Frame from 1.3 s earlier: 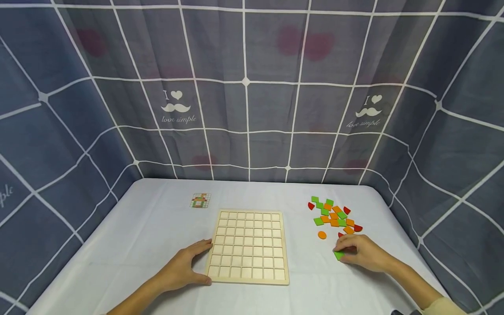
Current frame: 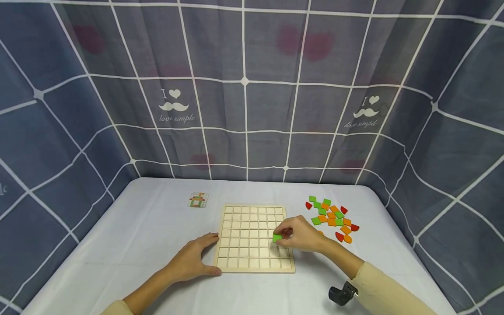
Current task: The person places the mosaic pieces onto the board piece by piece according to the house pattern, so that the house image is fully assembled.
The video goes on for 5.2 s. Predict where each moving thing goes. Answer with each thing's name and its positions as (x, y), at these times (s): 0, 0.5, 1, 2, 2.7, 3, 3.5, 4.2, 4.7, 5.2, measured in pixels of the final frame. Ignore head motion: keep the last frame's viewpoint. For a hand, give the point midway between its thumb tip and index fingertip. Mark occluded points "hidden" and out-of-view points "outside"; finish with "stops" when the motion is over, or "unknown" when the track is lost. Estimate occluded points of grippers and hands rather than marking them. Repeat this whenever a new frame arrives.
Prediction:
green square tile: (277, 237) (251, 246) (238, 254) stops
green square tile: (316, 220) (316, 220) (316, 220) (316, 220) (316, 220) (316, 220) (316, 220) (316, 220) (315, 220) (307, 215)
right hand: (273, 243) (246, 251) (233, 258) (232, 260) (251, 247) (267, 236) (292, 219) (313, 223) (314, 224) (304, 219)

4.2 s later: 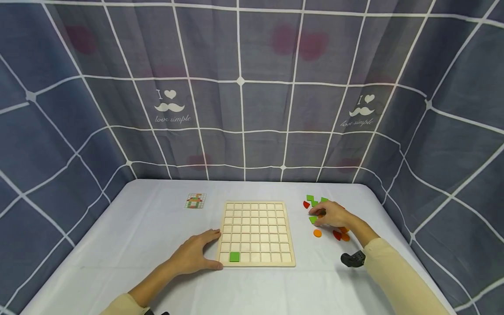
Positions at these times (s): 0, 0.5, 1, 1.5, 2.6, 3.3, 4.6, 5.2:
green square tile: (313, 220) (313, 219) (304, 214) (286, 215) (237, 239) (234, 245) stops
right hand: (311, 222) (311, 223) (302, 218) (283, 219) (233, 244) (230, 249) (279, 215) (315, 206)

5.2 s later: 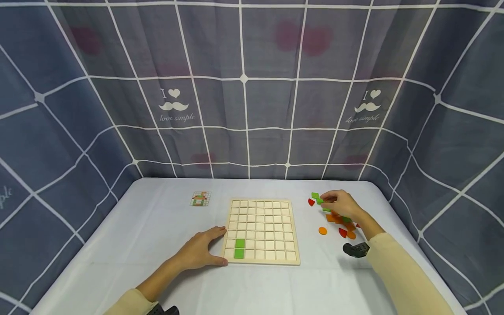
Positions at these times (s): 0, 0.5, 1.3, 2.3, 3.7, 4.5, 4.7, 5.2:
green square tile: (326, 209) (325, 207) (325, 205) (284, 205) (240, 231) stops
right hand: (320, 204) (324, 209) (322, 208) (281, 207) (234, 236) (234, 237) (234, 236) (254, 222)

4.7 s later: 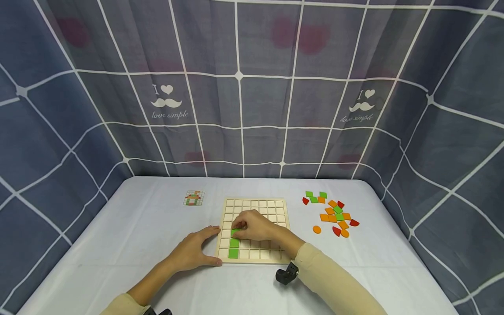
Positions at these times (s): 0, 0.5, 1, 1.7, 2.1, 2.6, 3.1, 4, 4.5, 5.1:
orange square tile: (324, 217) (324, 217) hidden hidden (324, 217) (325, 216) (309, 213) (272, 228) (250, 245) (244, 253)
right hand: (229, 235) (249, 222) (279, 217) (314, 214) (321, 220) (322, 219) (306, 216) (267, 233) (245, 251) (238, 260)

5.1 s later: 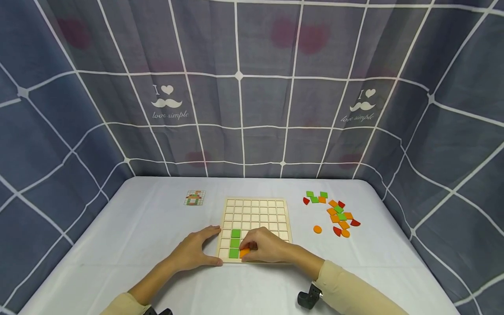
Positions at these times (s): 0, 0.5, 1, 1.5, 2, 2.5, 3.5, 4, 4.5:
orange square tile: (344, 225) (344, 225) (344, 225) (344, 225) (344, 225) (344, 225) (342, 222) (326, 217) (298, 223)
right hand: (238, 260) (238, 260) (245, 254) (276, 231) (321, 219) (344, 227) (343, 226) (326, 221) (297, 226)

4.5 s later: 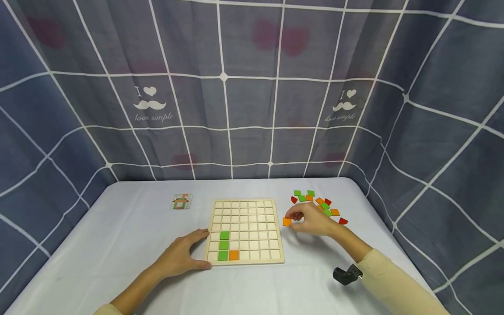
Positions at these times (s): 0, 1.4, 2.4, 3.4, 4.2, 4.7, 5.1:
orange square tile: (287, 221) (245, 255) stops
right hand: (286, 225) (243, 260) (255, 248) (323, 206) (326, 216) (326, 215) (320, 211)

